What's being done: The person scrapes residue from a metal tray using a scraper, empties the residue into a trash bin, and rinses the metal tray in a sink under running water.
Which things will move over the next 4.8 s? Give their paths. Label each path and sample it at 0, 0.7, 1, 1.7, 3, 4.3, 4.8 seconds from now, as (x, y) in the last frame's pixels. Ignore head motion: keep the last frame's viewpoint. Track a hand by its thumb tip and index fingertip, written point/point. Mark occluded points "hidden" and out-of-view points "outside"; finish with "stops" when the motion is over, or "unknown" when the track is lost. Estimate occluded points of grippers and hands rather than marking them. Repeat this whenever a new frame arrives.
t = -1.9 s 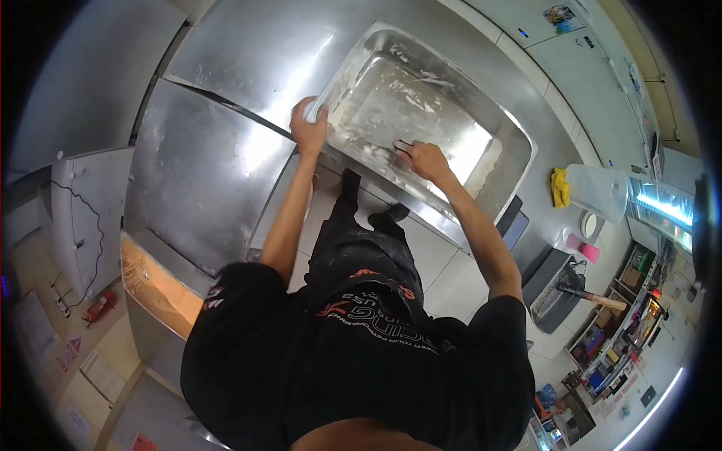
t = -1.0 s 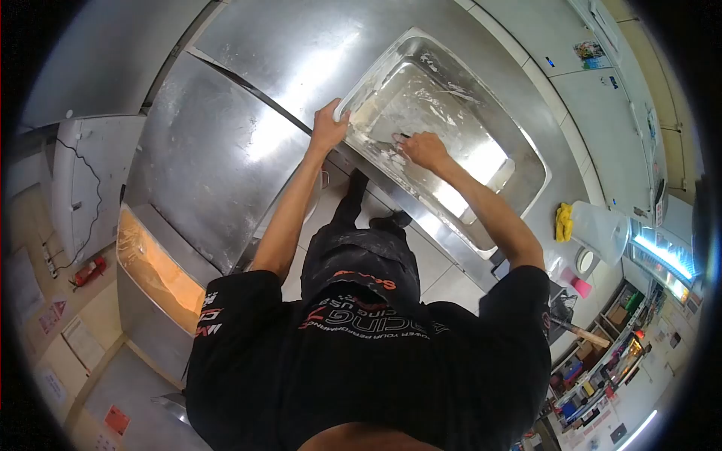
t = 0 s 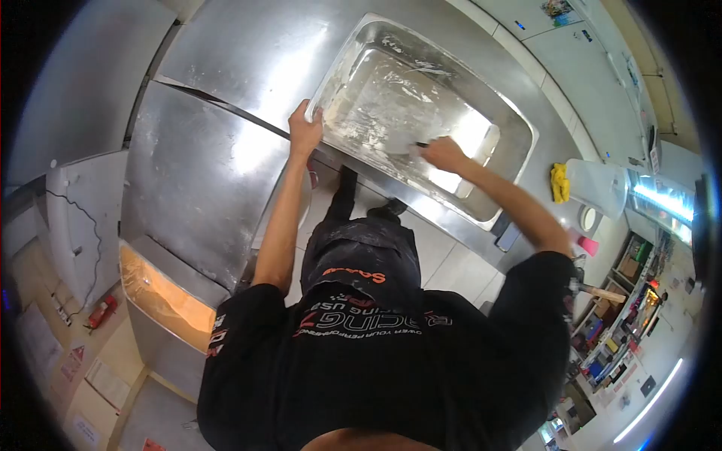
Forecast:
rectangular metal tray: (420, 115) (419, 121) (426, 120) (414, 129) (424, 130) (422, 128) (420, 134)
black-handled metal scraper: (411, 147) (398, 150) (393, 150) (360, 180) (356, 159) hidden (355, 179)
left hand: (321, 108)/(316, 101) (319, 111)/(314, 104) (326, 139)/(311, 130) (325, 142)/(316, 132) (318, 141)/(323, 132) (314, 137)/(321, 132) (318, 135)/(324, 130)
right hand: (423, 155)/(414, 147) (420, 157)/(411, 150) (413, 160)/(408, 150) (368, 184)/(378, 176) (361, 158)/(369, 144) (364, 180)/(361, 171) (365, 179)/(368, 173)

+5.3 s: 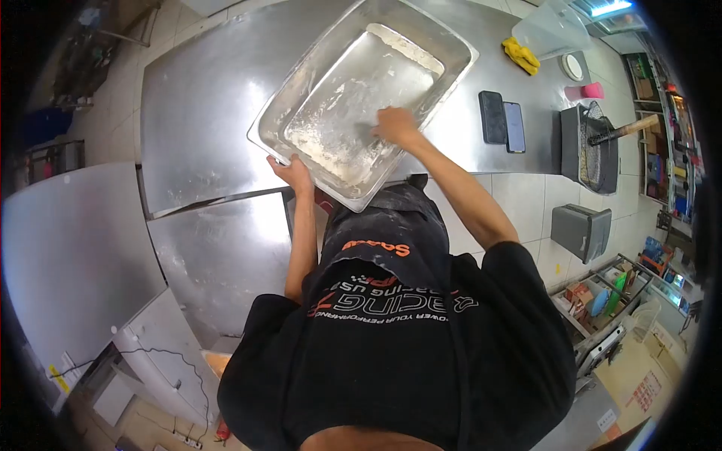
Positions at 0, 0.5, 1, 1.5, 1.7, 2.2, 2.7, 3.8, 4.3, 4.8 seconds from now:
rectangular metal tray: (363, 104) (364, 30) (360, 11) (344, 24) (348, 52) (347, 121) (360, 125) (372, 127) (375, 113) (381, 110)
black-handled metal scraper: (370, 132) (454, 117) (444, 124) (411, 128) (387, 125) (357, 198) (348, 167) (442, 122) (444, 193) (444, 92)
left hand: (294, 155)/(278, 147) (285, 41)/(276, 19) (268, 7)/outside (268, 62)/(249, 38) (274, 104)/(251, 88) (277, 163)/(263, 153) (285, 161)/(274, 150) (284, 146)/(276, 137) (297, 164)/(281, 148) (300, 169)/(285, 154)
right hand: (373, 132)/(383, 125) (464, 140)/(462, 139) (453, 149)/(453, 147) (428, 153)/(428, 141) (407, 149)/(405, 133) (366, 190)/(369, 188) (357, 178)/(359, 178) (440, 122)/(443, 110) (449, 210)/(451, 191) (455, 113)/(461, 109)

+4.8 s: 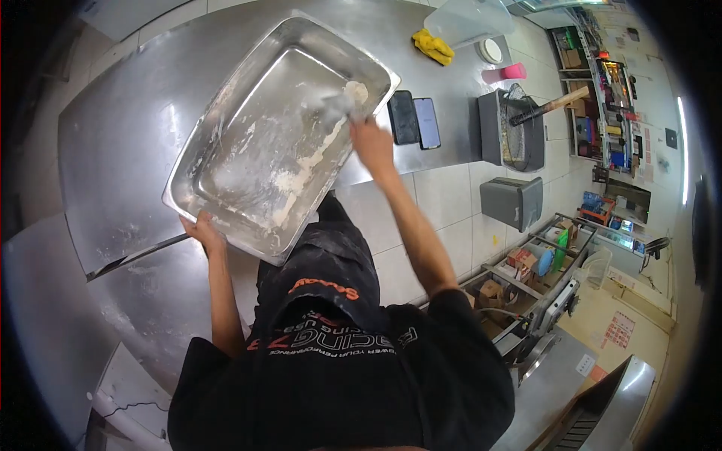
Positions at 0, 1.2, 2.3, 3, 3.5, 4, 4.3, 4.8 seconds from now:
rectangular metal tray: (280, 135) (266, 106) (511, 284) (554, 292) (566, 278) (570, 253) stops
black-handled metal scraper: (343, 108) (394, 185) (526, 317) (525, 311) (524, 308) (544, 298) (553, 296) (563, 290)
left hand: (208, 215)/(192, 201) (172, 177)/(163, 161) (517, 309)/(520, 307) (565, 279)/(571, 273) (575, 270)/(579, 266) (575, 250)/(577, 243) (579, 249)/(581, 244) (577, 254)/(578, 252)
right hand: (356, 129)/(362, 123) (390, 202)/(392, 193) (514, 319)/(508, 320) (439, 344)/(435, 345) (521, 306)/(516, 307) (543, 297)/(538, 298) (552, 293)/(549, 295) (559, 289)/(559, 293)

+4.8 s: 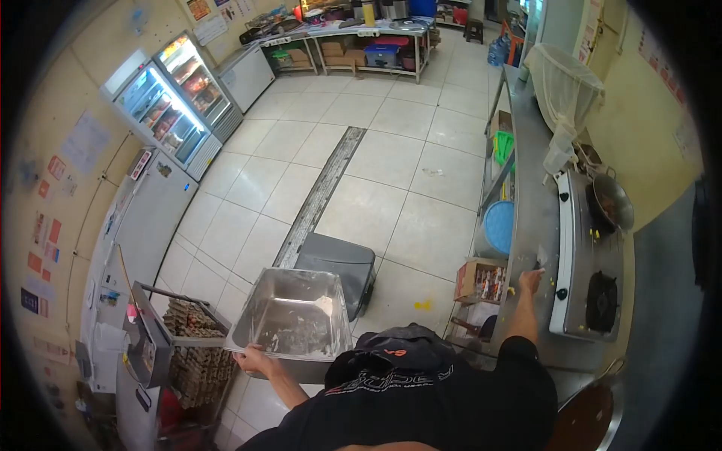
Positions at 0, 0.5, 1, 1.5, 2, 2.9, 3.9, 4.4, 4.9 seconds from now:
rectangular metal tray: (293, 318) (333, 289) (383, 267) (421, 246) (427, 257) (430, 257) (368, 274) (343, 291) (342, 285)
left hand: (250, 349)/(247, 345) (302, 311)/(284, 301) (335, 296)/(330, 294) (372, 307)/(376, 313) (399, 294)/(400, 306) (394, 292)/(390, 294) (369, 318)/(385, 322) (365, 318)/(379, 315) (376, 310)/(388, 305)
right hand: (527, 273)/(542, 272) (414, 297)/(423, 289) (431, 277)/(439, 267) (462, 239)/(466, 231) (455, 243)/(458, 235) (469, 232)/(476, 226) (349, 236)/(351, 231) (297, 271)/(299, 267) (294, 282)/(294, 279)

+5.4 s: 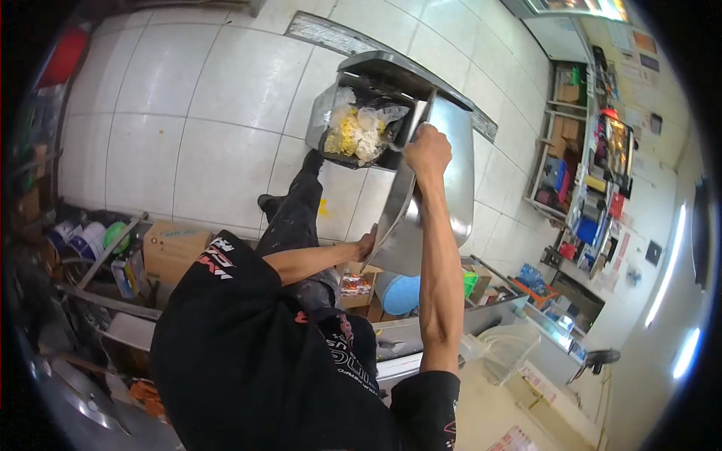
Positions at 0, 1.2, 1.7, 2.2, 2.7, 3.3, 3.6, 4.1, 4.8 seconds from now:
rectangular metal tray: (424, 186) (368, 169) (347, 118) (340, 101) (334, 0) outside outside outside hidden
black-handled metal scraper: (396, 349) (396, 349) (394, 348) (401, 338) (388, 245) (479, 110) (508, 60) outside outside
left hand: (377, 223)/(386, 241) (360, 112)/(361, 116) (296, 68)/(300, 68) (271, 71)/(274, 65) outside outside outside outside unknown
right hand: (420, 143)/(424, 138) (347, 313)/(343, 300) (387, 341)/(387, 350) (394, 325)/(396, 332) (381, 225)/(375, 219) (389, 154)/(379, 154) (499, 65)/(496, 65) outside outside

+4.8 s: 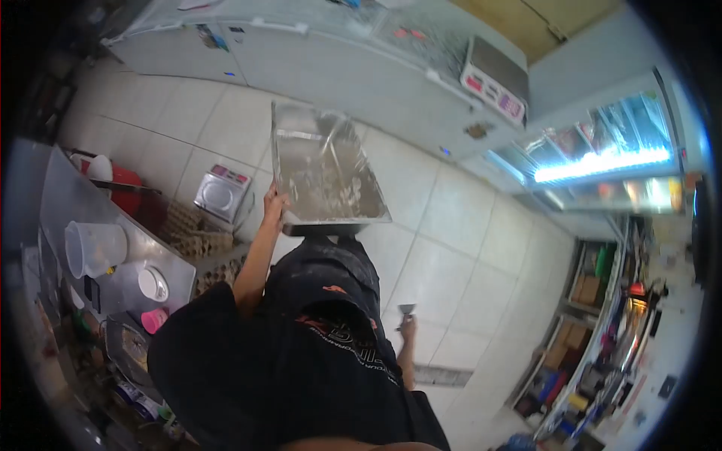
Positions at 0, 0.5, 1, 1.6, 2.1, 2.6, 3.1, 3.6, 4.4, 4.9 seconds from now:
rectangular metal tray: (323, 169) (199, 124) (139, 110) (89, 92) (71, 96) (60, 88) (52, 92) (65, 63) (78, 46) (84, 40)
black-handled metal scraper: (406, 315) (293, 10) outside hidden hidden hidden hidden hidden hidden hidden
left hand: (287, 201)/(286, 181) (188, 154)/(184, 154) (132, 133)/(130, 136) (82, 111)/(81, 113) (61, 108)/(61, 109) (51, 105)/(51, 104) (43, 108)/(45, 107) unknown
right hand: (397, 317)/(404, 315) (324, 34)/(321, 36) (257, 7)/(266, 6) (103, 62)/(110, 69) (89, 79)/(92, 80) (73, 75)/(73, 76) (61, 81)/(62, 82) (68, 62)/(68, 62) (73, 53)/(75, 52) (74, 47)/(77, 46)

